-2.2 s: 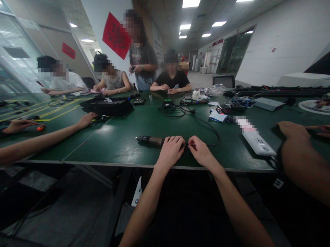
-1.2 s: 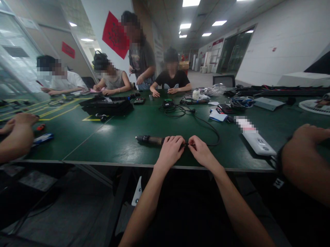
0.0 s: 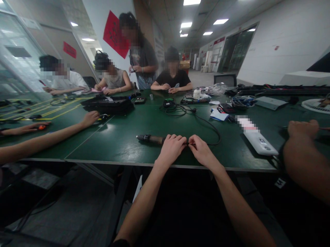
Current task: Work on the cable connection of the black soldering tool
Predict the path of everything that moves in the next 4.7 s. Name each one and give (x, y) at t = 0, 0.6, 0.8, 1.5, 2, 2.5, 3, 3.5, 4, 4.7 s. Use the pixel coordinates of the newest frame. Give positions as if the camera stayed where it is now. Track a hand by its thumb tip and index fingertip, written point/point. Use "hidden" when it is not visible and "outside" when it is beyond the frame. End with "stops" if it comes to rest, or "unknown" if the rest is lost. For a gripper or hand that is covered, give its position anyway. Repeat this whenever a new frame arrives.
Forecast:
black soldering tool: (160, 140) (157, 139) (141, 138) (90, 141) (97, 137) (105, 135) (145, 127) (147, 128) (154, 128) (154, 129)
black power cable: (217, 130) (215, 129) (206, 125) (159, 124) (173, 124) (187, 118) (197, 119) (210, 120) (207, 122) (207, 122)
left hand: (185, 145)/(185, 144) (182, 141)/(183, 139) (168, 130)/(167, 129) (123, 126)/(119, 126) (127, 125)/(125, 125) (129, 124)/(129, 122) (142, 126)/(145, 126) (163, 131)/(165, 124) (174, 131)/(176, 128) (176, 133)/(176, 130)
right hand: (191, 144)/(190, 144) (189, 145)/(187, 140) (188, 145)/(186, 135) (187, 147)/(184, 140) (147, 132)/(148, 125) (163, 127)/(164, 127) (200, 127)/(203, 129) (184, 129)/(181, 127) (181, 128)/(181, 129) (179, 131)/(180, 130)

